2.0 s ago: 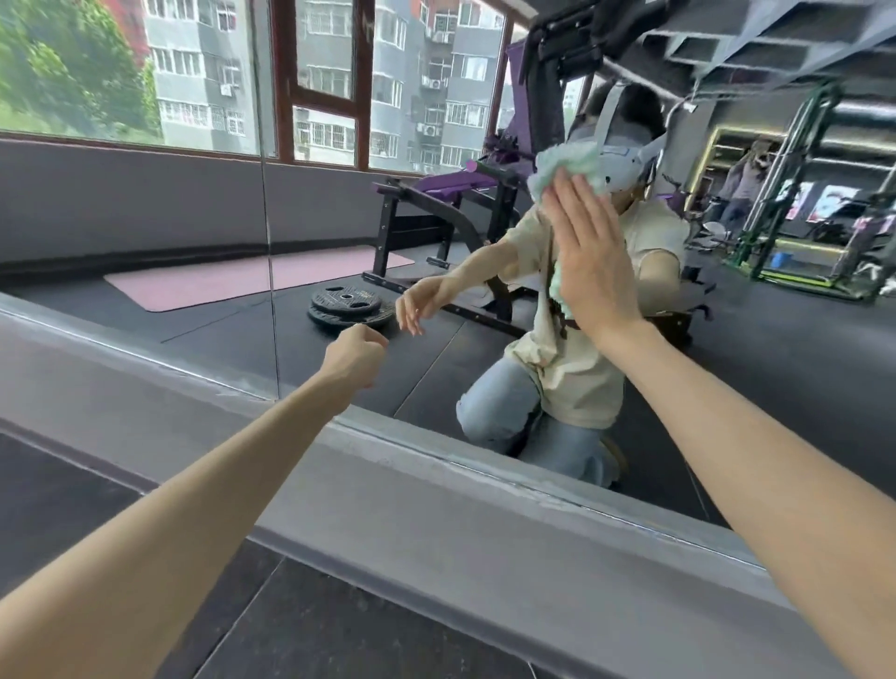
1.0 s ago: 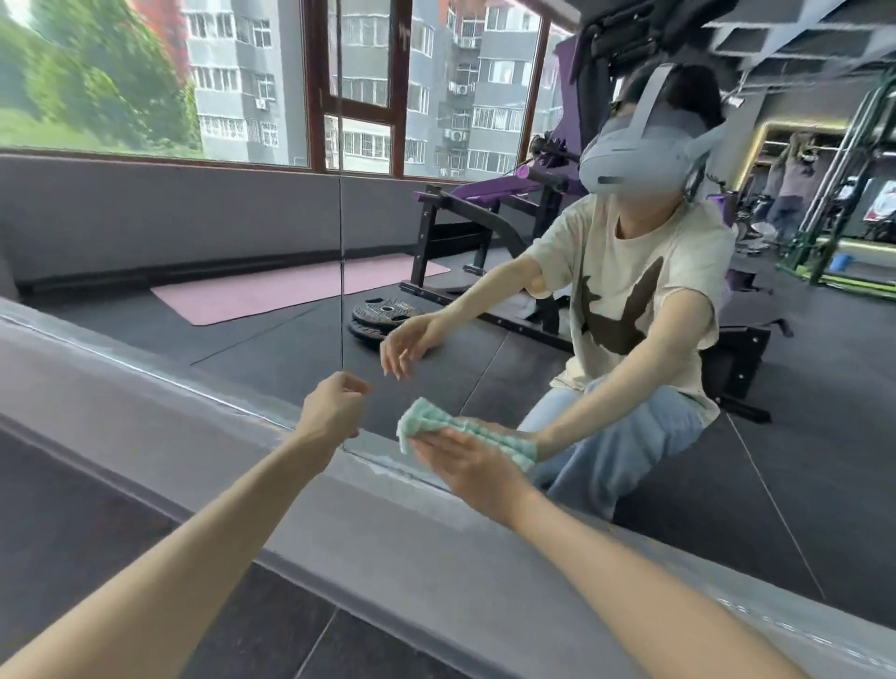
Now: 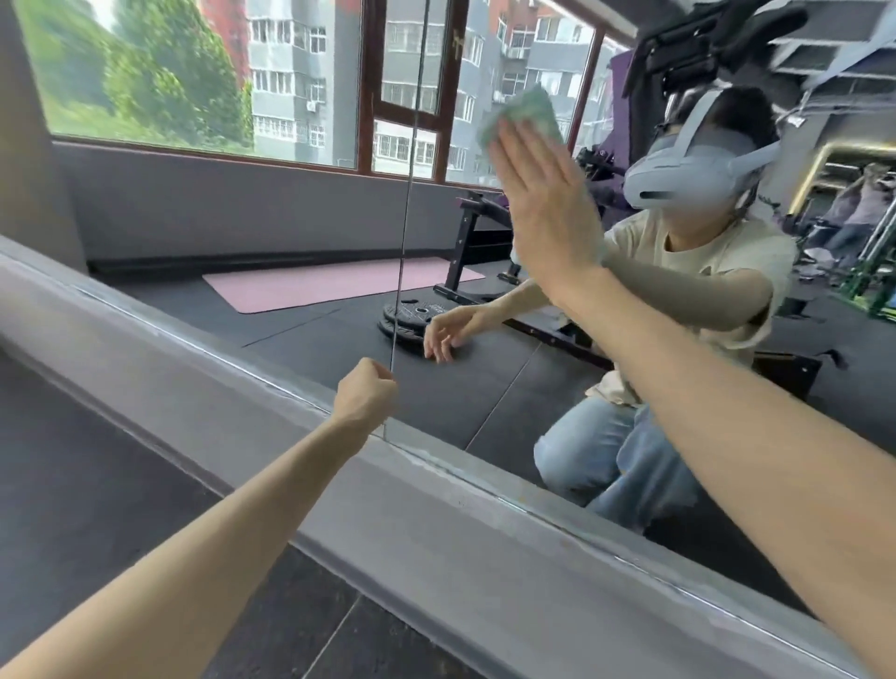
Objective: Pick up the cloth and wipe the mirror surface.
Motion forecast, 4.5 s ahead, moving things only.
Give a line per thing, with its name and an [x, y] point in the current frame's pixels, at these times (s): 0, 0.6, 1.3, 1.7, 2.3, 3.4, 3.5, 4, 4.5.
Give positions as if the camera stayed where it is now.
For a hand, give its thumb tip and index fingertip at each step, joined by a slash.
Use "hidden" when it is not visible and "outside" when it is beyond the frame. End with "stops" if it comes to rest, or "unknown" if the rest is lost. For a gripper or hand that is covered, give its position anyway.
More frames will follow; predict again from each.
green and white striped cloth: [529, 140] [451, 240] outside outside hidden hidden hidden outside hidden
left hand: [380, 392]/[394, 384] [339, 375]/[359, 368] outside outside unknown
right hand: [546, 186]/[500, 130] [442, 262]/[410, 218] outside outside unknown

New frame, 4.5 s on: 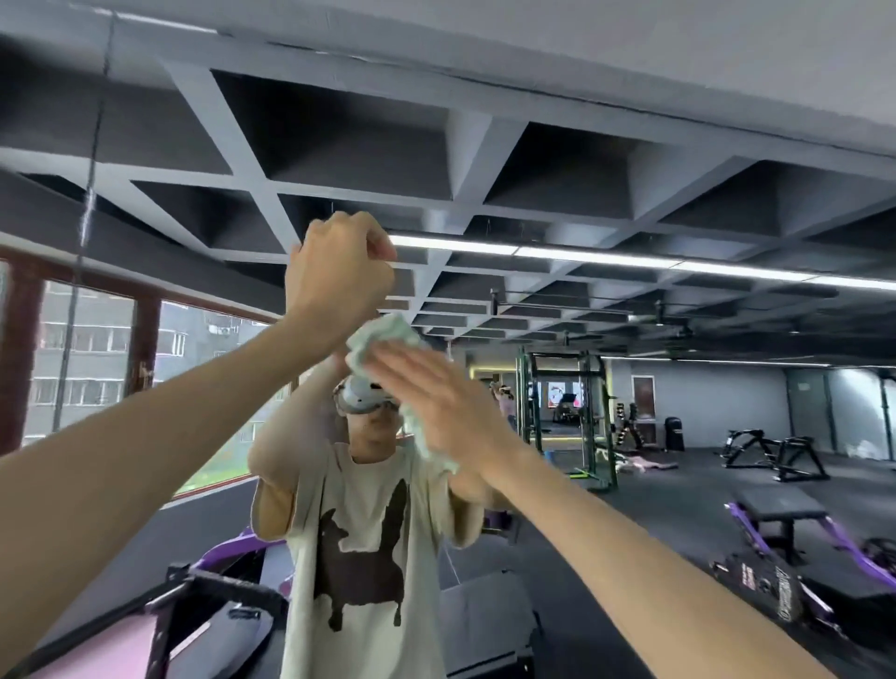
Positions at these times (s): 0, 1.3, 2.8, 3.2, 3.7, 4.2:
green and white striped cloth: [395, 364] [181, 441] [150, 93] [113, 248] [126, 367] [321, 169]
left hand: [361, 269]/[387, 253] [66, 311]/[135, 287] [2, 186]/[60, 184] outside/[40, 211] [40, 245]/[102, 238] [235, 205]/[261, 195]
right hand: [427, 393]/[371, 348] [235, 467]/[152, 442] [160, 114]/[99, 64] [170, 269]/[68, 230] [188, 409]/[97, 377] [350, 185]/[298, 132]

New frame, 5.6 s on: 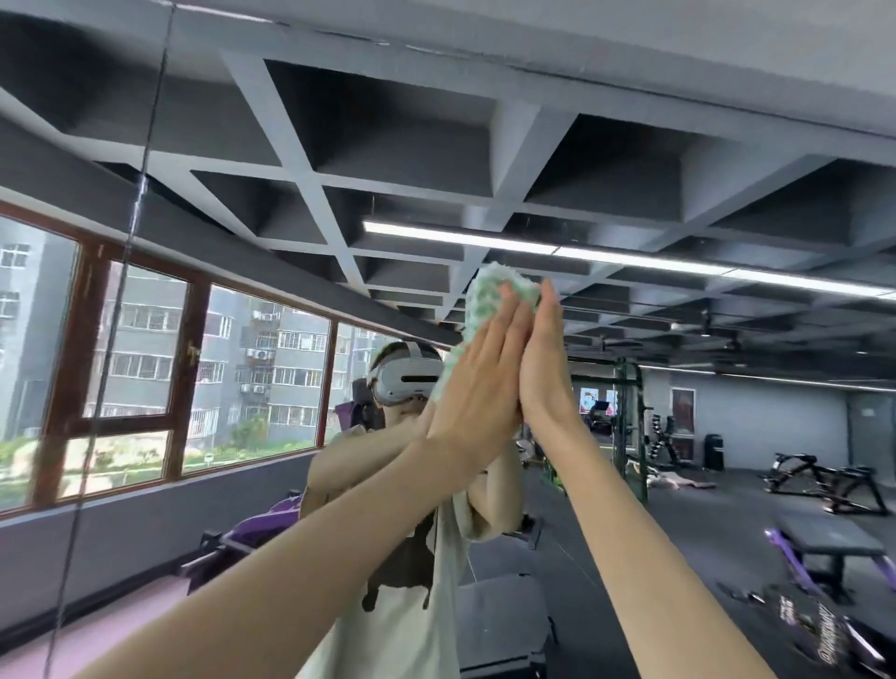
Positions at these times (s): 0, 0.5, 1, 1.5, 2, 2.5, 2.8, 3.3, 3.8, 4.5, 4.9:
green and white striped cloth: [493, 308] [303, 288] [131, 270] [86, 89] [90, 36] [17, 276] outside [21, 7] outside outside outside

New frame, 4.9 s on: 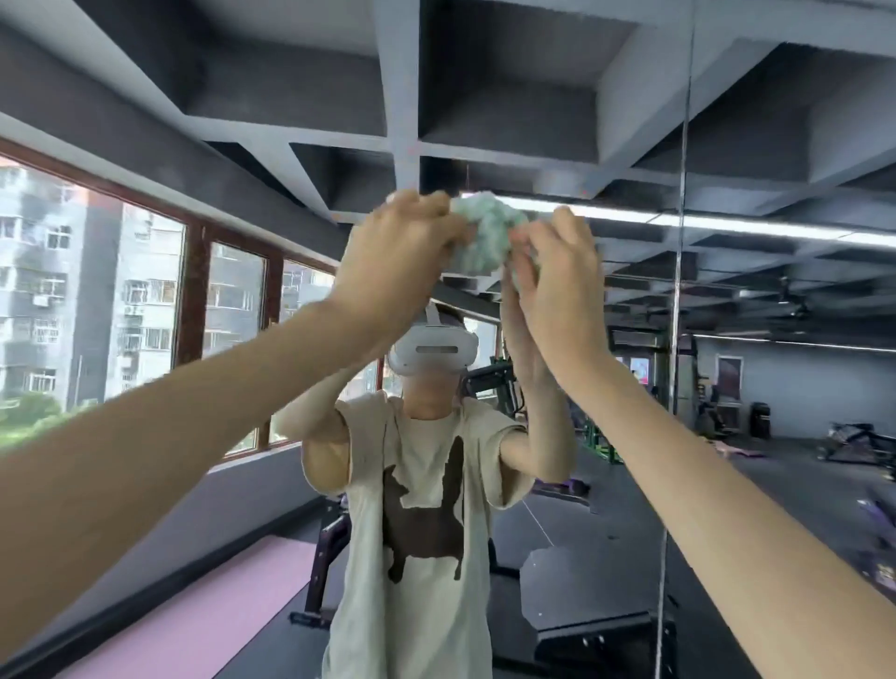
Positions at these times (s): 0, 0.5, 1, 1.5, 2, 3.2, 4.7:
green and white striped cloth: [476, 231] [399, 146] [389, 190] outside [277, 286] [250, 186] [233, 19]
left hand: [435, 245]/[453, 242] [352, 130]/[372, 131] [348, 199]/[354, 197] outside [242, 312]/[259, 309] [187, 190]/[227, 188] outside
right hand: [516, 246]/[513, 241] [449, 136]/[448, 139] [431, 192]/[433, 195] outside [334, 297]/[329, 292] [291, 201]/[289, 194] [278, 16]/[281, 5]

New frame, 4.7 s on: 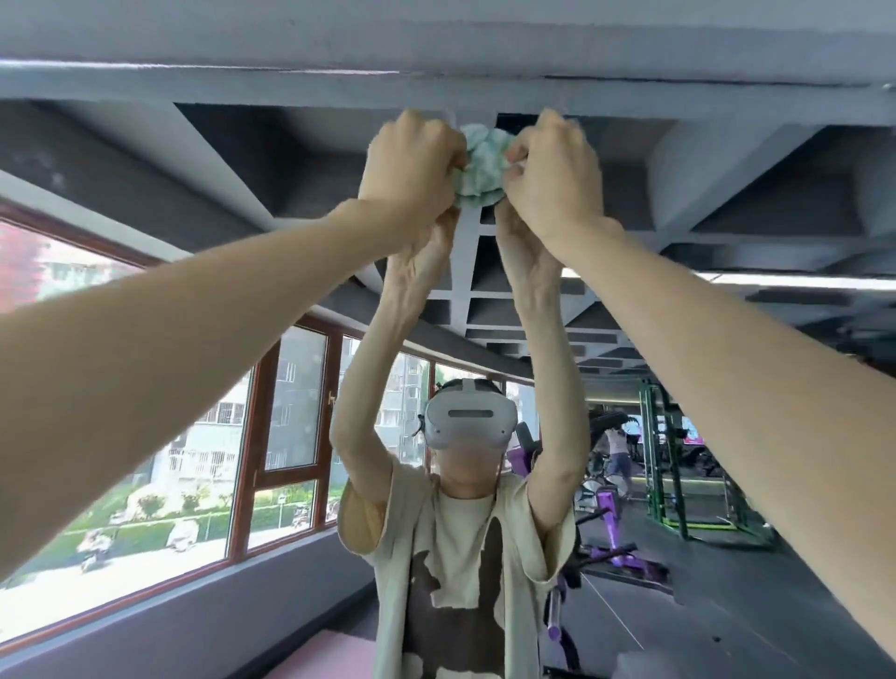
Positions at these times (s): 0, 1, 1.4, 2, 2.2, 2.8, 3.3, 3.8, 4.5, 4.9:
green and white striped cloth: [479, 164] [323, 146] [304, 187] [249, 273] [259, 189] [141, 430] [108, 319] [96, 146] [44, 254] [35, 263]
left hand: [423, 156]/[451, 148] [272, 140]/[294, 133] [258, 218]/[275, 204] [196, 298]/[208, 289] [195, 205]/[227, 188] [76, 470]/[105, 459] [47, 349]/[91, 348] [27, 144]/[62, 136] [5, 293]/[11, 280] outside/[13, 271]
right hand: [519, 158]/[516, 147] [381, 125]/[370, 134] [354, 162]/[346, 159] [292, 285]/[294, 278] [309, 178]/[306, 172] [195, 437]/[194, 430] [166, 317]/[155, 316] [142, 125]/[138, 117] [111, 256]/[93, 249] [108, 279]/[105, 276]

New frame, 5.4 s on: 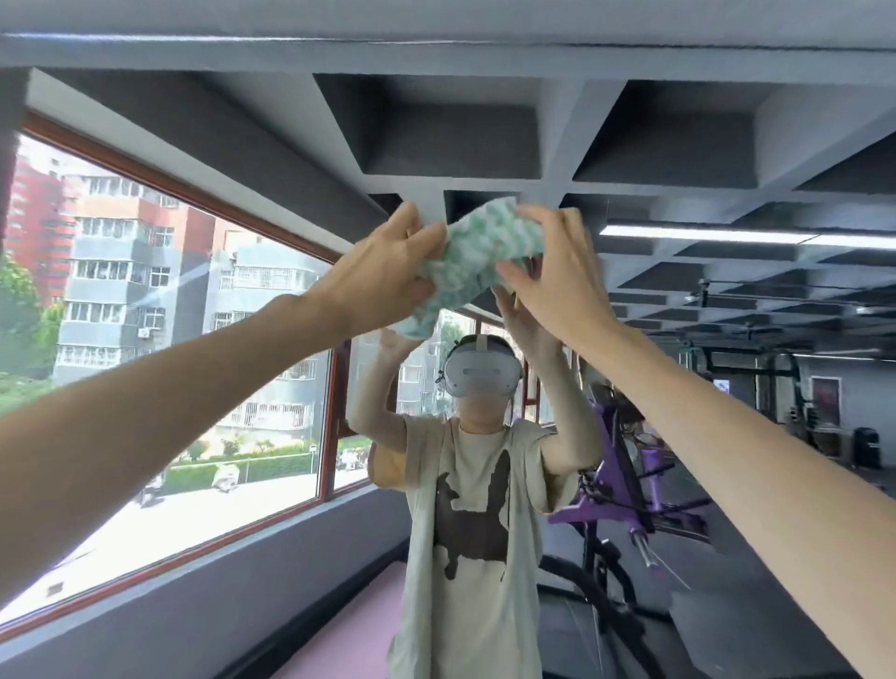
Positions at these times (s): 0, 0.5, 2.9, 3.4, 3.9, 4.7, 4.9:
green and white striped cloth: [469, 259] [497, 247] [474, 366] [477, 317] [508, 313] [498, 383] [506, 359]
left hand: [420, 276]/[432, 250] [514, 253]/[480, 251] unknown
right hand: [495, 263]/[514, 218] [509, 205]/[503, 229] [548, 244]/[587, 228] [539, 256]/[533, 241] [567, 228]/[601, 252] [504, 341]/[510, 330] [475, 354]/[501, 318]

